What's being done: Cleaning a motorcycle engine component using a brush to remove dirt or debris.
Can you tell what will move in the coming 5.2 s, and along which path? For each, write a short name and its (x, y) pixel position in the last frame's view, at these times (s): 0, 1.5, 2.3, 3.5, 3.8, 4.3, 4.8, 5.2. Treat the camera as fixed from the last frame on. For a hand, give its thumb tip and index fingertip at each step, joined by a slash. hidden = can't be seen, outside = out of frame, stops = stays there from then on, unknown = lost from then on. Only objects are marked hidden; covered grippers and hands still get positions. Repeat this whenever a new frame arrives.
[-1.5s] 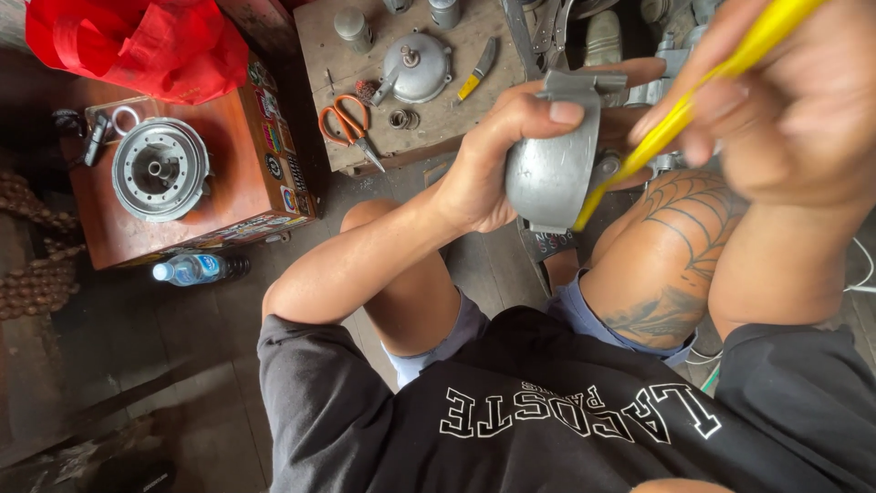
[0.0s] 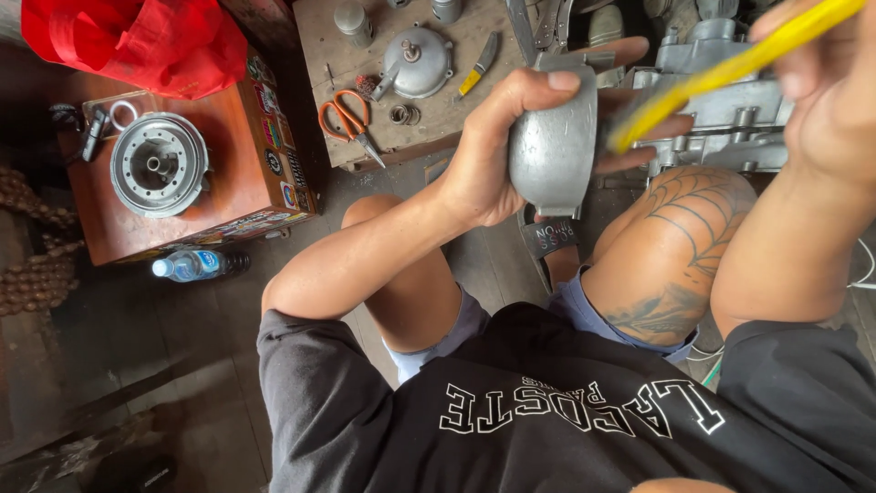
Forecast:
left hand: (571, 83)/(649, 46) (507, 3)/(561, 4) (520, 12)/(585, 46) outside/(538, 50) (527, 23)/(563, 23) (544, 42)/(605, 36) (582, 70)/(629, 68) (543, 51)/(589, 55)
right hand: (875, 3)/(771, 28) (745, 13)/(682, 63) outside/(714, 42) outside/(711, 55) (760, 28)/(728, 10) (812, 21)/(705, 35) outside/(701, 52) (702, 67)/(698, 65)

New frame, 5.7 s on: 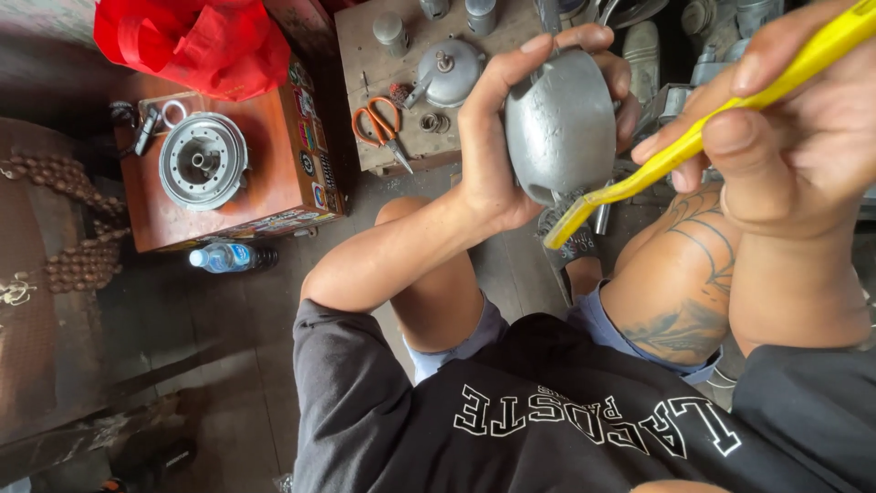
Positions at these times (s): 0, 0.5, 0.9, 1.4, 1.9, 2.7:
left hand: (539, 41)/(602, 50) (477, 24)/(543, 49) outside (500, 9)/(581, 26) (517, 20)/(596, 29) (573, 38)/(649, 33)
right hand: (749, 86)/(744, 78) (796, 31)/(712, 80) (873, 26)/(773, 44) (829, 50)/(727, 72) (811, 61)/(706, 79) (855, 96)/(728, 71)

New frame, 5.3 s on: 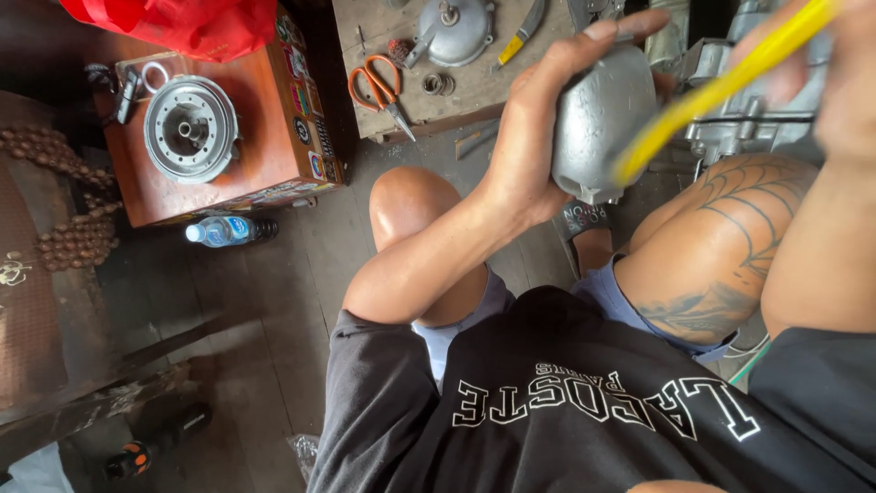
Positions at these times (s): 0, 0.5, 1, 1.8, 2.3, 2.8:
left hand: (600, 32)/(663, 20) (638, 45)/(690, 35) (648, 53)/(706, 47) (641, 51)/(703, 44) (643, 40)/(704, 37) (608, 18)/(678, 24)
right hand: (819, 6)/(760, 71) (738, 35)/(723, 76) (745, 43)/(756, 28) (756, 43)/(770, 31) (814, 71)/(777, 76) (801, 119)/(741, 112)

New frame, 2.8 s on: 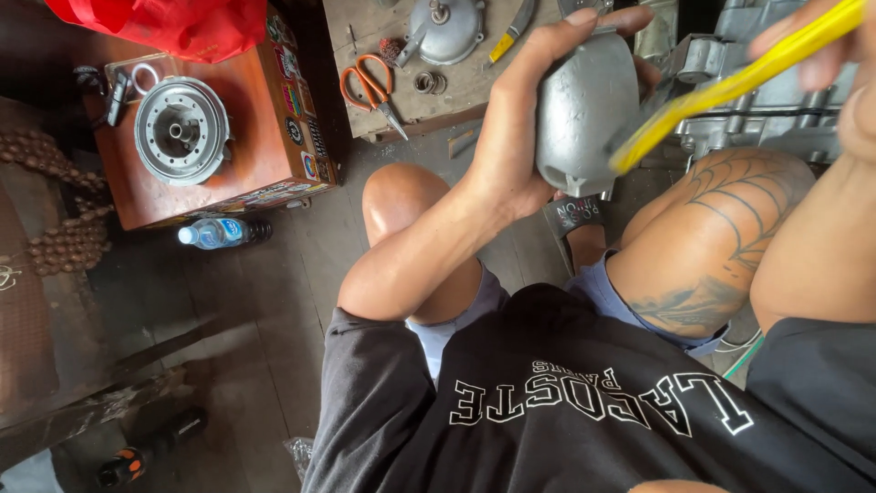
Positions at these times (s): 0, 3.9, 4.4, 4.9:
left hand: (584, 16)/(654, 20) (473, 11)/(575, 14) (469, 12)/(568, 7) (577, 19)/(614, 52)
right hand: (785, 114)/(726, 109) (852, 2)/(770, 71) outside/(798, 48) outside/(739, 70)

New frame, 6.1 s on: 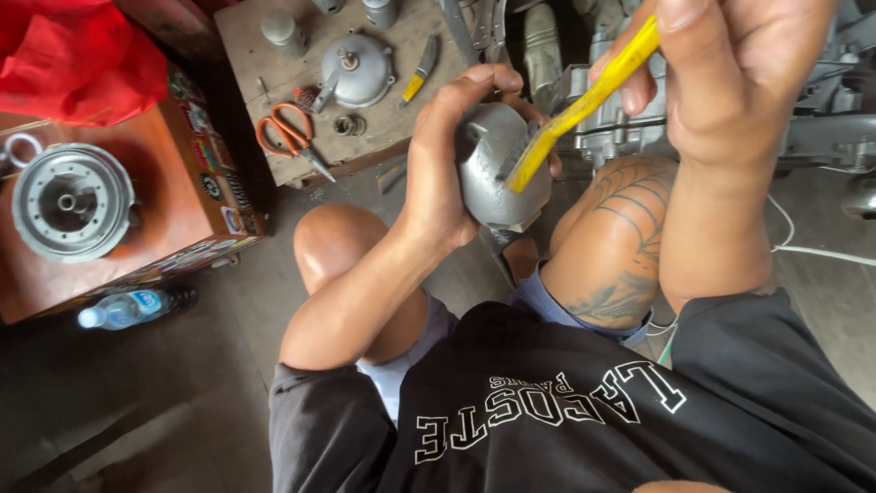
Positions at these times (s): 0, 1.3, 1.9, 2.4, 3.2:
right hand: (647, 4)/(628, 54) outside/(664, 14) (624, 15)/(638, 10) (622, 18)/(642, 13) (633, 13)/(648, 3)

